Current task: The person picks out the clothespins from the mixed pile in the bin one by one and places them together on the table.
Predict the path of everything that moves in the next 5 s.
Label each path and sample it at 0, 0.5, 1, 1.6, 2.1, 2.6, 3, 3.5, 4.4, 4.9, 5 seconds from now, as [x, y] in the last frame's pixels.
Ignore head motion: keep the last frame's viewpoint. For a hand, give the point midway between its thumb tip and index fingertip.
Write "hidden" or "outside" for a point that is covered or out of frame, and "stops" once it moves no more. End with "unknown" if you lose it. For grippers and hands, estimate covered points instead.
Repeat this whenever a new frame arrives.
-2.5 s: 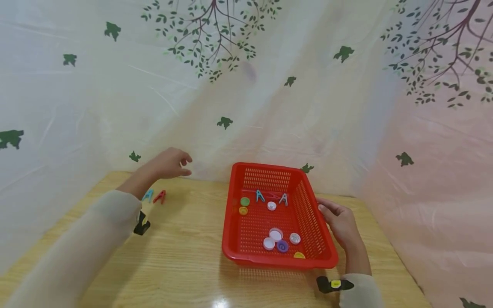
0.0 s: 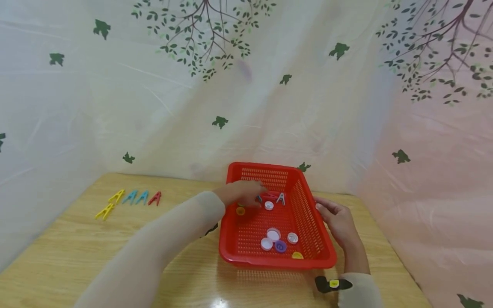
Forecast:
blue clothespin: [260, 199] [260, 199] [260, 199] [260, 199] [260, 199] [260, 199] [260, 199] [260, 199] [263, 208] stops
pinkish-red clothespin: [270, 196] [270, 196] [270, 196] [270, 196] [270, 196] [268, 206] [266, 207] [267, 215] [267, 220] stops
left hand: [265, 201] [266, 210] [265, 212] [265, 210] [267, 210] [264, 215] [264, 209] [266, 217] stops

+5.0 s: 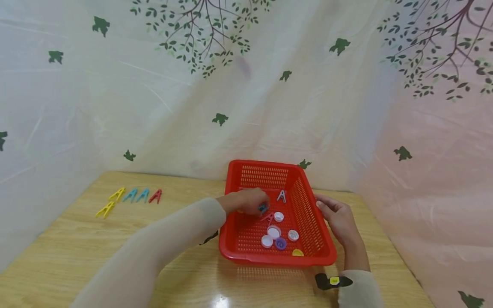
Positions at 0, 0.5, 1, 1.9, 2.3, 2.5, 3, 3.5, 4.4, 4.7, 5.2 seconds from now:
blue clothespin: [263, 208] [264, 208] [269, 201] [251, 183] [229, 180] [218, 180] [189, 186] [170, 193] [126, 196] [121, 201] [121, 204]
left hand: [267, 213] [267, 212] [270, 206] [251, 190] [230, 185] [220, 185] [191, 190] [173, 195] [127, 199] [121, 205] [122, 208]

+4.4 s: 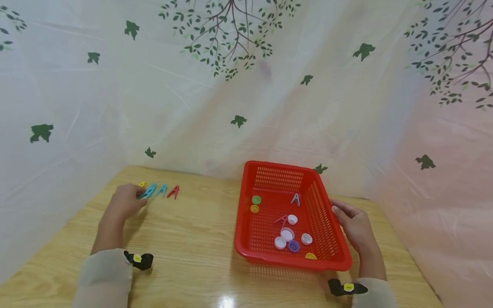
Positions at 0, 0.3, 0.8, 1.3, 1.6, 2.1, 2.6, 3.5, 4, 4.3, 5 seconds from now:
blue clothespin: [148, 193] [144, 198] [143, 201] stops
left hand: [147, 197] [142, 201] [142, 205] [143, 205] [147, 198] [182, 183] [225, 185] [270, 210] [281, 218] [284, 226] [279, 224]

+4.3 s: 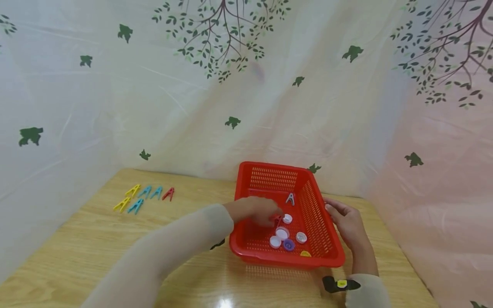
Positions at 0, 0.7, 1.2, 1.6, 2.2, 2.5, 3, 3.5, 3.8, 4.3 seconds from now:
pinkish-red clothespin: [277, 221] [276, 217] [278, 205] [275, 194] [262, 179] [244, 167] [212, 171] [185, 184] [172, 189] [158, 193]
left hand: [279, 225] [274, 223] [281, 213] [280, 199] [261, 181] [245, 171] [213, 174] [186, 187] [173, 191] [160, 195]

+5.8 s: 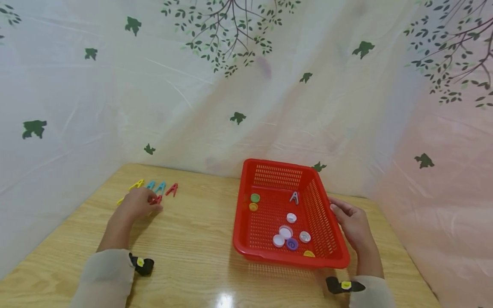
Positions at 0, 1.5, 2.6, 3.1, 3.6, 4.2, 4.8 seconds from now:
left hand: [160, 206] [167, 196] [250, 177] [269, 177] [283, 179] [299, 175] [299, 188]

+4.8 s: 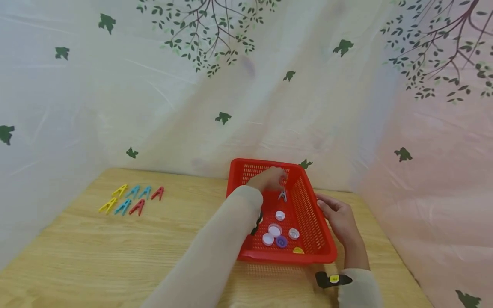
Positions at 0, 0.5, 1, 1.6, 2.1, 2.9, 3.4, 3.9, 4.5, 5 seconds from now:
gray clothespin: [283, 195] [283, 196] [282, 196] [280, 199] [280, 200] [283, 185] [283, 176] [281, 174] [261, 175] [238, 178]
left hand: [286, 186] [283, 200] [284, 202] [282, 201] [281, 202] [284, 189] [285, 180] [282, 178] [262, 180] [239, 183]

